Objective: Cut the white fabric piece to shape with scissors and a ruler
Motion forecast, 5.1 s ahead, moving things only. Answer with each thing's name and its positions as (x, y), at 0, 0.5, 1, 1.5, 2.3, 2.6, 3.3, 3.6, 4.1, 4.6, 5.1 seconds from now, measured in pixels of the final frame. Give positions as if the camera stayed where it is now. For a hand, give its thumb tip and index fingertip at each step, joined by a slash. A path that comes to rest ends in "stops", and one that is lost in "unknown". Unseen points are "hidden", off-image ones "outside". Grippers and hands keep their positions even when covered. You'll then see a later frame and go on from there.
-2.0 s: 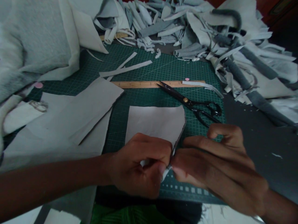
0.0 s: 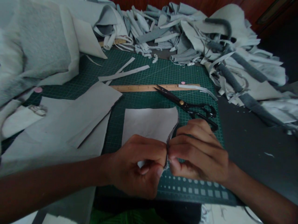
white square fabric piece: (148, 138) (148, 138) (149, 140) (140, 136) (150, 145) (148, 147) (140, 151) (140, 154) (140, 155) (140, 155) (139, 152)
black tailor's scissors: (183, 103) (183, 103) (183, 103) (185, 103) (183, 106) (182, 106) (196, 114) (193, 120) (192, 119) (192, 119) (194, 120)
left hand: (163, 171)/(151, 179) (166, 157)/(169, 159) (163, 150)/(176, 133) (143, 117)/(140, 110) (154, 114)/(146, 126) (148, 114)/(154, 118) (151, 118)/(155, 119) (150, 124)/(158, 118) (150, 123)/(158, 120) (152, 122)/(158, 120) (150, 121)/(156, 119)
right hand: (170, 154)/(170, 158) (182, 145)/(176, 155) (198, 102)/(195, 107) (197, 108)/(197, 104) (201, 116)/(207, 110) (196, 117)/(203, 116) (208, 119)/(207, 107) (206, 121)/(210, 110) (204, 123)/(212, 109) (205, 123)/(214, 109) (208, 123)/(215, 115)

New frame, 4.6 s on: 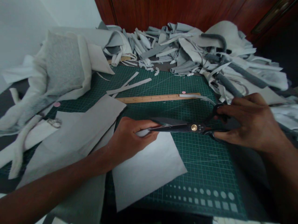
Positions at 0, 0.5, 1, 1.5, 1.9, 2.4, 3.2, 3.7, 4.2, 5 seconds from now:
black tailor's scissors: (194, 128) (196, 129) (195, 128) (195, 127) (198, 124) (213, 102) (194, 129) (195, 130) (195, 129) (196, 126)
right hand: (208, 131)/(216, 117) (211, 131)/(217, 123) (210, 131)/(216, 122) (211, 133)/(218, 122) (214, 128)/(222, 122) (212, 117)/(218, 112) (207, 130)/(216, 120) (208, 130)/(216, 120) (208, 130)/(214, 121) (210, 130)/(213, 120)

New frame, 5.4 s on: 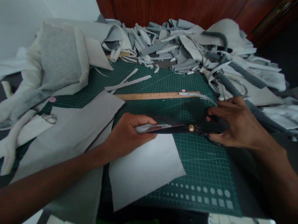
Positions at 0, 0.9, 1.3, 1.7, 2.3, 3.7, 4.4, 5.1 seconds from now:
white square fabric piece: (144, 164) (145, 163) (149, 155) (156, 156) (152, 155) (155, 159) (155, 159) (153, 160)
black tailor's scissors: (191, 128) (202, 110) (191, 118) (177, 124) (175, 127) (176, 128) (180, 127) (176, 129)
left hand: (156, 133)/(160, 131) (161, 128)/(158, 134) (153, 120)/(143, 123) (158, 121)/(155, 121) (155, 118)/(148, 124) (155, 119)/(150, 122) (152, 117)/(149, 122) (155, 119)/(144, 128)
right hand: (206, 129)/(210, 123) (212, 119)/(219, 120) (200, 126)/(204, 122) (191, 133)/(194, 127) (191, 134)/(193, 130) (191, 133)/(198, 134) (193, 135)/(197, 135) (192, 137)/(195, 136)

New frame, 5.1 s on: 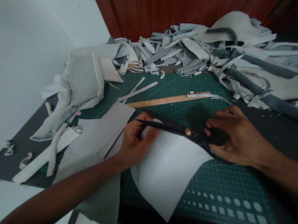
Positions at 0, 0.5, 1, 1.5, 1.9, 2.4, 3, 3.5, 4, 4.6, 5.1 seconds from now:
white square fabric piece: (165, 165) (166, 164) (166, 163) (166, 163) (167, 163) (166, 164) (167, 163) (167, 162) (168, 160) (164, 156) (164, 151)
black tailor's scissors: (188, 132) (188, 133) (196, 120) (199, 131) (197, 132) (194, 132) (190, 131) (189, 129) (197, 128) (198, 129) (205, 117)
left hand: (164, 125)/(155, 134) (161, 125)/(160, 129) (162, 124)/(157, 132) (161, 123)/(159, 129) (161, 123)/(155, 131) (163, 125)/(158, 132) (161, 122)/(156, 130) (159, 121)/(155, 129) (157, 120)/(152, 130) (153, 117)/(149, 126) (157, 115)/(154, 113)
right hand: (206, 140)/(209, 139) (205, 139)/(212, 140) (201, 136)/(211, 138) (210, 141)/(217, 139) (212, 142)/(211, 138) (208, 142)/(210, 138) (206, 141)/(209, 140) (204, 137)/(214, 141) (210, 139)/(213, 139) (207, 141)/(210, 134) (208, 131)/(216, 129)

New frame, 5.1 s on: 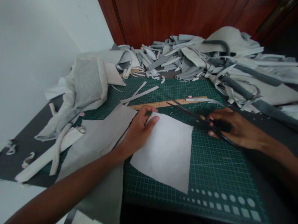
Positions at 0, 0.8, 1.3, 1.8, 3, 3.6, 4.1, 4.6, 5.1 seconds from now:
black tailor's scissors: (202, 119) (193, 113) (189, 107) (195, 107) (195, 122) (196, 120) (195, 122) stops
left hand: (159, 117)/(156, 114) (152, 124)/(157, 118) (172, 133)/(174, 122) (182, 125)/(179, 128) (173, 114)/(174, 122) (174, 113)/(178, 121) (174, 116)/(178, 122) (174, 115)/(175, 123) (174, 116)/(173, 124)
right hand: (205, 132)/(213, 130) (207, 123)/(214, 118) (203, 117)/(211, 115) (207, 117)/(211, 114) (208, 128)/(212, 127) (209, 128)/(217, 131) (210, 131)/(216, 131) stops

